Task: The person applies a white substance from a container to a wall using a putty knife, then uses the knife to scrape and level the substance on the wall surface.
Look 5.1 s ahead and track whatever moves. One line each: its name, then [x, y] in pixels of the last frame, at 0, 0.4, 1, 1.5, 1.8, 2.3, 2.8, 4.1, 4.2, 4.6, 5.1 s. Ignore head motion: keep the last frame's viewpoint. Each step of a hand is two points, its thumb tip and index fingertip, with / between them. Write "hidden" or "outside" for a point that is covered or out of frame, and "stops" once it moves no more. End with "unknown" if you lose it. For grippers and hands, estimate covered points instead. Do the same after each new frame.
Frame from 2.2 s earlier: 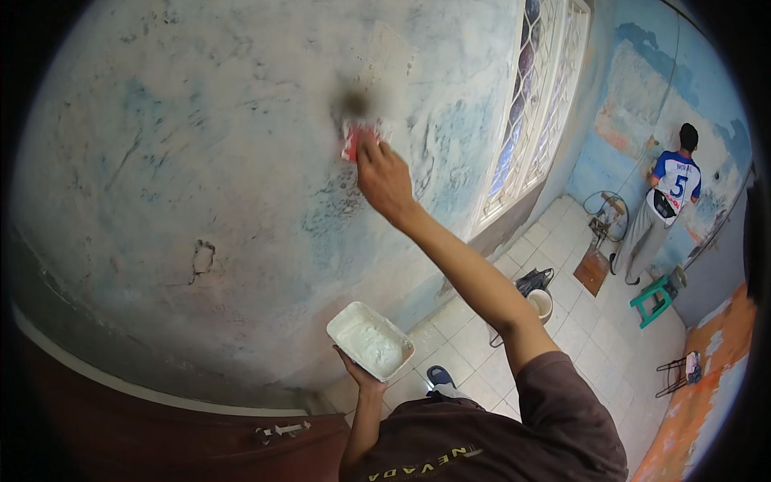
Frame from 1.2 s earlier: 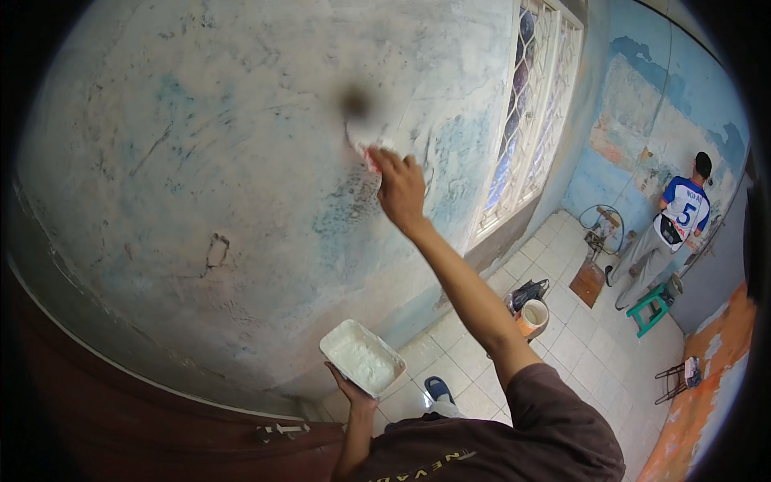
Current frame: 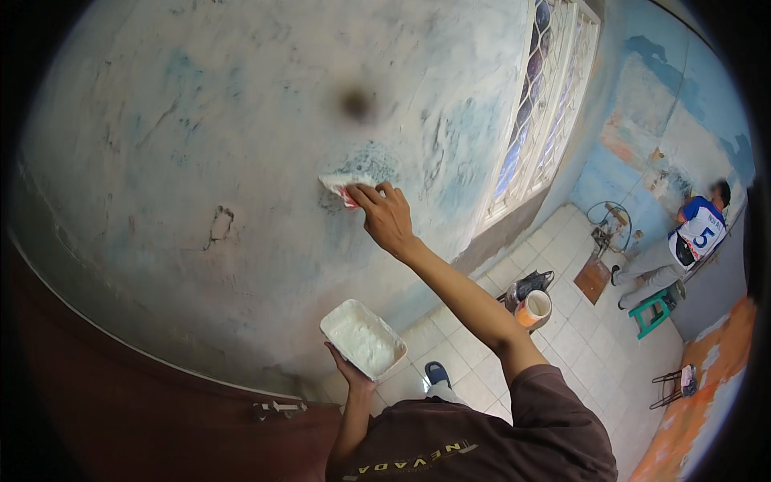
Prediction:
white rectangular putty tub: [363, 340] [357, 345] [367, 338] [370, 331] [364, 332] [362, 342] [371, 355] [367, 354] [368, 354] [368, 346] [386, 338]
red putty knife: [342, 189] [475, 54] [365, 193] [493, 75] [465, 58] [337, 86] [408, 153] [384, 187] [438, 137] [424, 105] [382, 207]
left hand: [326, 344]/[347, 321] [321, 351]/[339, 326] [331, 342]/[351, 320] [332, 336]/[353, 312] [326, 339]/[346, 315] [324, 348]/[345, 324] [332, 361]/[353, 338] [329, 361]/[350, 338] [330, 362]/[352, 338] [331, 354]/[351, 329] [347, 346]/[368, 321]
right hand: [375, 201]/[353, 183] [483, 67]/[482, 55] [389, 213]/[371, 195] [496, 75]/[496, 76] [468, 59]/[470, 59] [360, 109]/[345, 82] [424, 169]/[418, 155] [401, 202]/[394, 188] [445, 152]/[445, 138] [436, 121]/[433, 106] [404, 219]/[391, 207]

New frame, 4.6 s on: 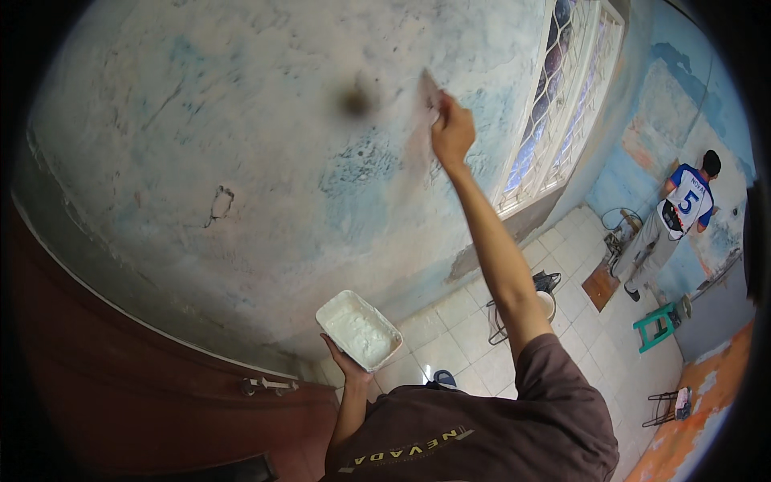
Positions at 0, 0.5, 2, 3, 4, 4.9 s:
white rectangular putty tub: [359, 331] [377, 326] [413, 297] [429, 305] [427, 318] [384, 328]
red putty knife: [432, 94] [384, 194] [500, 5] [478, 112] [492, 116] [400, 159]
left hand: [321, 336]/[343, 314] [337, 329]/[361, 307] [378, 305]/[395, 283] [399, 315]/[412, 292] [396, 327]/[411, 302] [349, 334]/[367, 312]
right hand: [443, 110]/[441, 95] [405, 207]/[393, 194] [515, 16]/[507, 5] [490, 129]/[483, 113] [495, 123]/[493, 117] [413, 175]/[404, 156]

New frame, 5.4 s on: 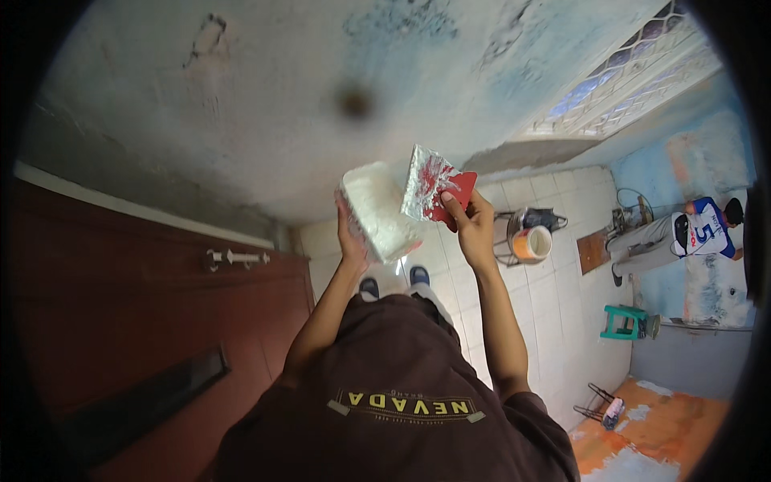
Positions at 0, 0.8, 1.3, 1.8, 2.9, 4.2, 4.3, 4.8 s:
white rectangular putty tub: [379, 213] [402, 222] [397, 234] [396, 229] [464, 203] [494, 210] [494, 209] [499, 195]
red putty knife: [436, 189] [410, 242] [428, 231] [412, 219] [502, 193] [515, 201] [514, 199] [538, 175]
left hand: [335, 203]/[355, 192] [374, 220]/[389, 213] [359, 218]/[395, 207] [358, 216]/[393, 204] [432, 189]/[454, 176] [476, 207]/[482, 193] [475, 208]/[482, 193] [478, 195]/[487, 175]
right hand: [444, 195]/[439, 195] [413, 251]/[411, 237] [430, 237]/[431, 236] [421, 233]/[425, 235] [504, 204]/[505, 208] [523, 209]/[521, 207] [520, 208]/[518, 205] [542, 185]/[541, 187]

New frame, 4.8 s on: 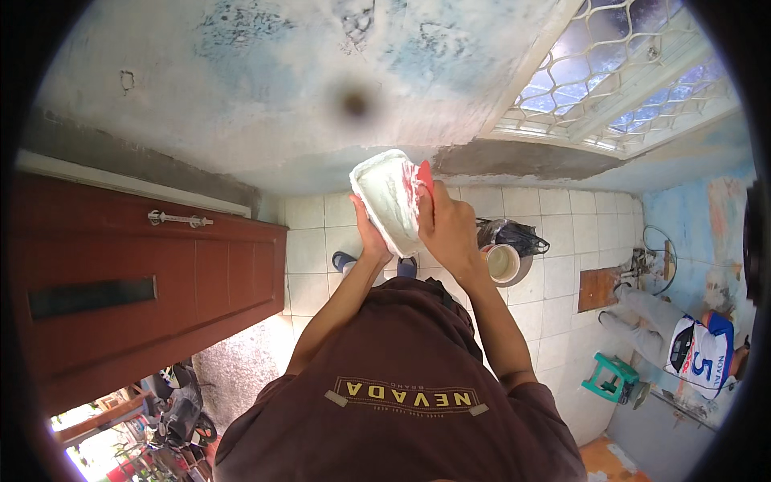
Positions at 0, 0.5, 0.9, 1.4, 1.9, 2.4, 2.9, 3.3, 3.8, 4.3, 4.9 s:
white rectangular putty tub: [388, 201] [392, 203] [396, 199] [390, 199] [381, 198] [378, 199] [386, 182] [392, 187] [396, 189] [404, 188] [406, 191]
red putty knife: [418, 183] [412, 190] [407, 192] [421, 200] [416, 188] [405, 194] [393, 201] [385, 211] [392, 213] [402, 211] [410, 215]
left hand: [347, 197]/[383, 175] [353, 192]/[393, 174] [353, 186]/[396, 172] [348, 188]/[393, 171] [338, 188]/[383, 169] [340, 188]/[380, 169] [356, 183]/[385, 173] [364, 182]/[397, 175] [372, 178]/[403, 174] [380, 174]/[410, 175] [384, 172]/[412, 177]
right hand: [417, 197]/[424, 200] [414, 202]/[422, 205] [413, 202]/[421, 207] [427, 211]/[428, 215] [417, 209]/[423, 215] [407, 207]/[412, 211] [396, 214]/[396, 205] [388, 224]/[389, 207] [396, 226]/[394, 205] [401, 225]/[400, 204] [410, 228]/[409, 223]

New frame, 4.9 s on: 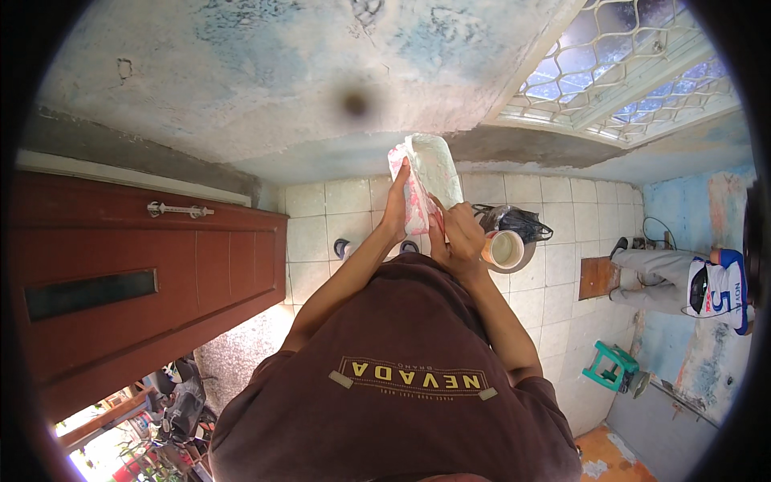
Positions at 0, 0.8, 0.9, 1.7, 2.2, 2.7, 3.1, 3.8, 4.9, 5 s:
white rectangular putty tub: [425, 178] [418, 192] [421, 194] [425, 207] [421, 198] [411, 188] [406, 185] [408, 187] [373, 212] [371, 200]
red putty knife: [434, 202] [457, 180] [468, 172] [438, 174] [432, 182] [431, 191] [430, 194] [432, 195] [466, 156] [480, 118]
left hand: [403, 159]/[430, 164] [398, 167]/[428, 168] [391, 169]/[422, 169] [394, 169]/[430, 172] [387, 164]/[428, 168] [385, 159]/[419, 164] [386, 157]/[414, 166] [390, 162]/[419, 170] [337, 192]/[375, 187] [338, 178]/[378, 175]
right hand: [434, 217]/[433, 211] [468, 198]/[465, 194] [477, 189]/[474, 186] [447, 186]/[447, 179] [440, 191]/[440, 190] [440, 196]/[437, 190] [442, 196]/[437, 186] [443, 196]/[437, 184] [485, 176]/[479, 159] [504, 136]/[499, 120]

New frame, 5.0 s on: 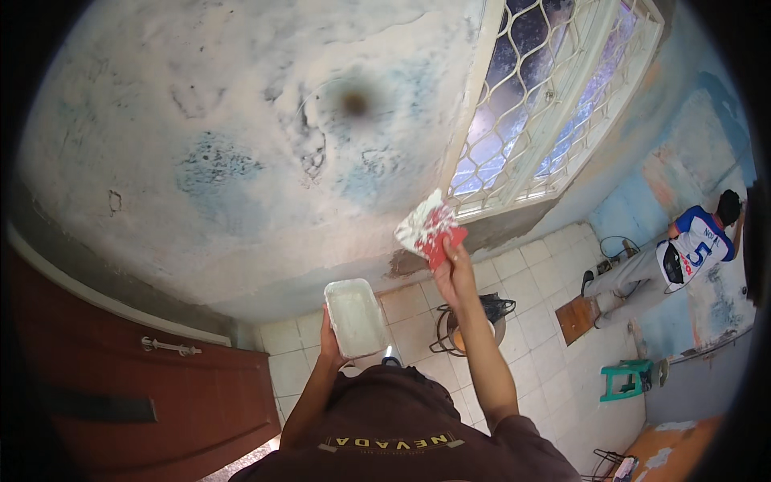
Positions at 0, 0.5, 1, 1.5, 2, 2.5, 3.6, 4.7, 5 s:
white rectangular putty tub: [357, 318] [314, 307] [290, 314] [298, 311] [289, 310] [295, 324] [287, 331] stops
red putty knife: [430, 229] [435, 122] [314, 153] [446, 136] [403, 103] [278, 155] [261, 180] [242, 135] [279, 178]
left hand: [326, 304]/[358, 297] [284, 295]/[314, 285] [263, 302]/[288, 292] [270, 300]/[296, 291] [260, 300]/[286, 290] [267, 316]/[292, 304] [258, 323]/[284, 310] stops
right hand: [451, 237]/[445, 226] [437, 129]/[439, 125] [318, 166]/[315, 143] [448, 141]/[449, 137] [404, 111]/[410, 103] [300, 173]/[286, 156] [282, 190]/[279, 179] [252, 146]/[240, 129] [288, 179]/[290, 172]

